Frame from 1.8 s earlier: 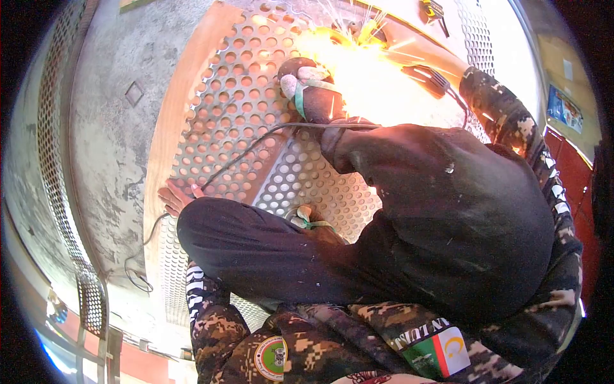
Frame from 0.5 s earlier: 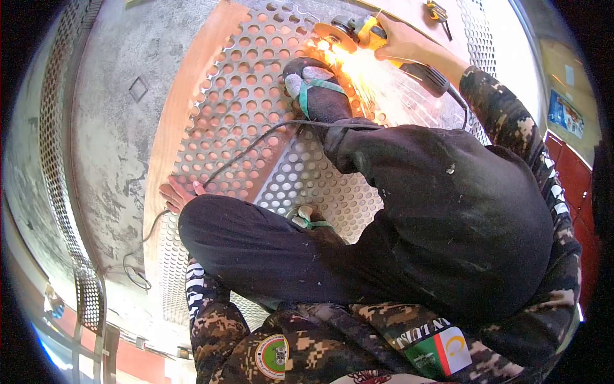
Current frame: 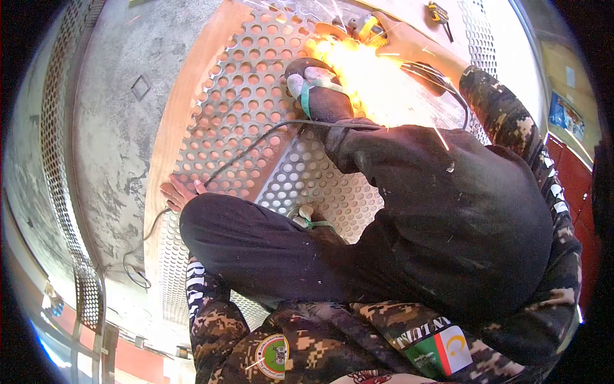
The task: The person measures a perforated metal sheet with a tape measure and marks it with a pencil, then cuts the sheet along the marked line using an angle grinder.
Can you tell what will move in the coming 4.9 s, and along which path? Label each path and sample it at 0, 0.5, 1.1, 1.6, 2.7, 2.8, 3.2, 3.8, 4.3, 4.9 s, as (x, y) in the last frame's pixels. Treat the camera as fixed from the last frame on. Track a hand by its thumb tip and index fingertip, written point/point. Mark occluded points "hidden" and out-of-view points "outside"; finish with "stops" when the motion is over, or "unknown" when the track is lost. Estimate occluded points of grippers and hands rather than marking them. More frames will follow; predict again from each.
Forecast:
yellow and black angle grinder: (386, 48) (385, 46) (380, 43) (376, 39) (373, 37) (372, 37) (369, 36) stops
right hand: (380, 52)/(372, 22) (377, 51)/(370, 13) (375, 46)/(372, 10) (369, 45)/(364, 8) (368, 44)/(358, 6) (367, 43)/(357, 5) (366, 45)/(359, 9) (366, 43)/(356, 7) (364, 44)/(354, 9) (362, 39)/(350, 5)

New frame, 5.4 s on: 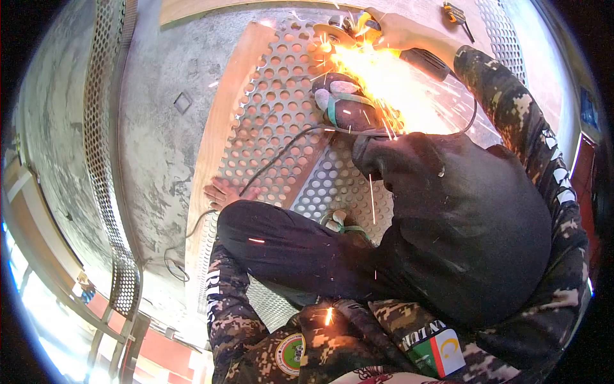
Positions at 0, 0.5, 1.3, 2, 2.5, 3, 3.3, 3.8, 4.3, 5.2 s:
yellow and black angle grinder: (383, 40) (382, 41) (375, 40) (370, 38) (368, 39) (380, 36) (386, 42) (392, 48) (380, 42) (372, 40)
long perforated metal sheet: (264, 159) (264, 159) (264, 159) (264, 159) (264, 159) (264, 159) (264, 159) (276, 155) stops
right hand: (381, 47)/(365, 15) (379, 47)/(363, 16) (369, 48)/(359, 15) (364, 46)/(351, 12) (363, 46)/(358, 12) (374, 41)/(372, 9) (380, 47)/(376, 17) (389, 53)/(380, 22) (374, 50)/(362, 16) (367, 48)/(353, 15)

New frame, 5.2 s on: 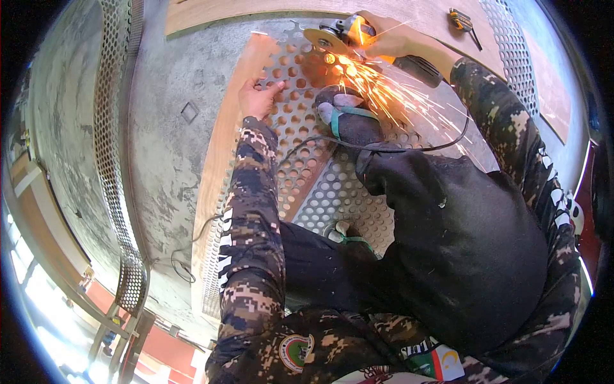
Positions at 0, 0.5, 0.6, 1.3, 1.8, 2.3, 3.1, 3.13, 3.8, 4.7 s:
yellow and black angle grinder: (375, 44) (372, 42) (371, 42) (367, 39) (363, 37) (363, 38) (356, 34) (355, 34) (348, 31) (349, 31)
right hand: (369, 53)/(354, 18) (367, 50)/(353, 19) (365, 48)/(352, 18) (362, 47)/(348, 18) (356, 45)/(342, 15) (357, 44)/(344, 16) (349, 41)/(338, 12) (348, 40)/(337, 11) (342, 40)/(341, 4) (340, 37)/(330, 10)

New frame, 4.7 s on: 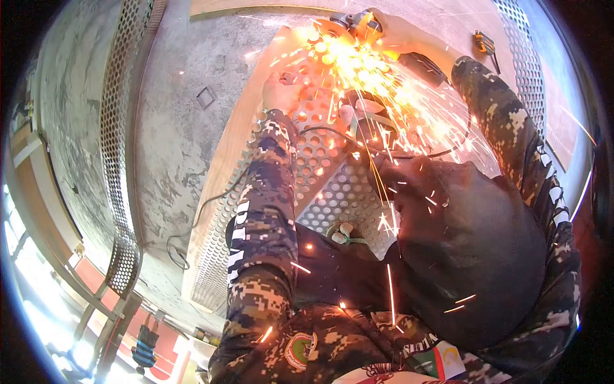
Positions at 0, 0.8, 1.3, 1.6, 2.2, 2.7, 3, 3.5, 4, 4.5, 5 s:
yellow and black angle grinder: (380, 39) (376, 36) (376, 36) (391, 31) (484, 100) (490, 105) (447, 59) (410, 43) (415, 57) (405, 58) (421, 70)
long perforated metal sheet: (299, 161) (298, 161) (298, 160) (296, 159) (300, 159) (308, 165) (287, 158) (287, 161) (294, 157) (300, 154) (302, 153)
left hand: (308, 82)/(293, 77) (309, 81)/(294, 76) (307, 80)/(293, 76) (308, 80)/(293, 73) (312, 77)/(298, 68) (314, 77)/(303, 77) (286, 73)/(275, 70) (289, 82)/(275, 81) (300, 81)/(284, 79) stops
right hand: (371, 45)/(364, 15) (368, 43)/(368, 8) (371, 44)/(366, 14) (385, 40)/(382, 4) (471, 101)/(487, 59) (480, 114)/(492, 65) (442, 68)/(435, 41) (404, 50)/(392, 31) (410, 68)/(402, 47) (394, 68)/(390, 53) (414, 81)/(410, 62)

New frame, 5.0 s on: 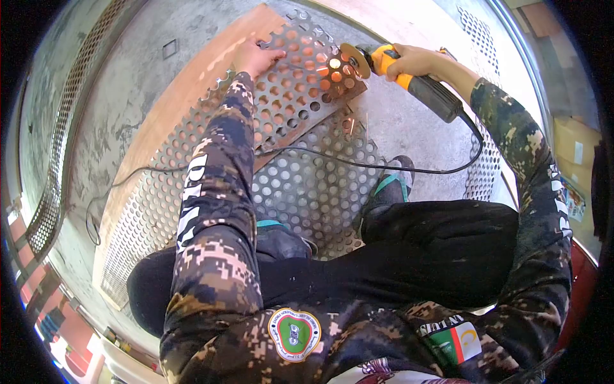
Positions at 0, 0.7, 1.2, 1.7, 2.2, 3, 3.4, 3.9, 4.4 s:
yellow and black angle grinder: (399, 72) (403, 87) (381, 54) (361, 31) (367, 39) (417, 113) (418, 90) (403, 66) (398, 61)
long perforated metal sheet: (256, 125) (254, 127) (257, 127) (259, 127) (257, 127) (248, 131) (239, 130) (217, 135) (214, 139)
left hand: (282, 54)/(263, 45) (277, 55)/(260, 45) (278, 55)/(263, 47) (281, 56)/(266, 49) (281, 57)/(266, 48) (277, 56)/(259, 49) (271, 57)/(250, 51) (318, 122)/(301, 73) (303, 121)/(295, 77)
right hand: (391, 78)/(391, 64) (394, 95)/(396, 74) (370, 60)/(372, 44) (348, 36)/(350, 30) (354, 44)/(356, 38) (411, 123)/(409, 101) (409, 94)/(409, 76) (394, 64)/(398, 65) (389, 53)/(390, 59)

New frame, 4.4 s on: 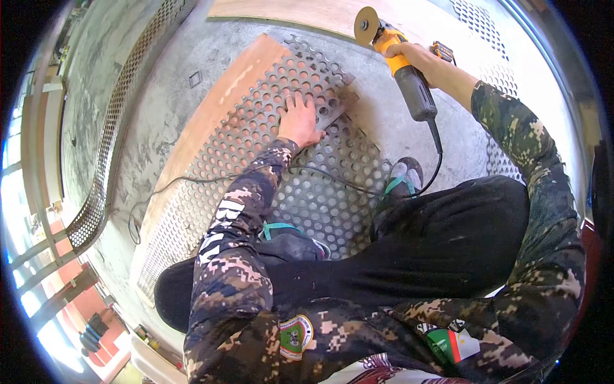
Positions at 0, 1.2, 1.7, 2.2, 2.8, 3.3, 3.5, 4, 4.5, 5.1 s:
yellow and black angle grinder: (398, 61) (378, 30) outside (129, 50) (159, 46) (130, 60) (153, 48) (185, 31) (170, 39) (202, 33)
long perforated metal sheet: (239, 152) (179, 174) (136, 124) (138, 147) (134, 150) (137, 152) (135, 152) (128, 160) (126, 163) (122, 174)
left hand: (321, 132)/(308, 91) (203, 115)/(202, 68) (120, 115)/(121, 67) (119, 132)/(117, 90) (112, 150)/(106, 94) (116, 144)/(113, 94) (113, 154)/(110, 97) (104, 174)/(97, 107) (99, 182)/(90, 114) (97, 197)/(83, 131)
right hand: (386, 55)/(392, 60) (362, 25)/(364, 26) (181, 6)/outside (115, 83)/(138, 26) (146, 68)/(167, 26) (117, 94)/(141, 39) (142, 76)/(164, 31) (169, 45)/(192, 18) (157, 59)/(175, 22) (184, 44)/(205, 23)

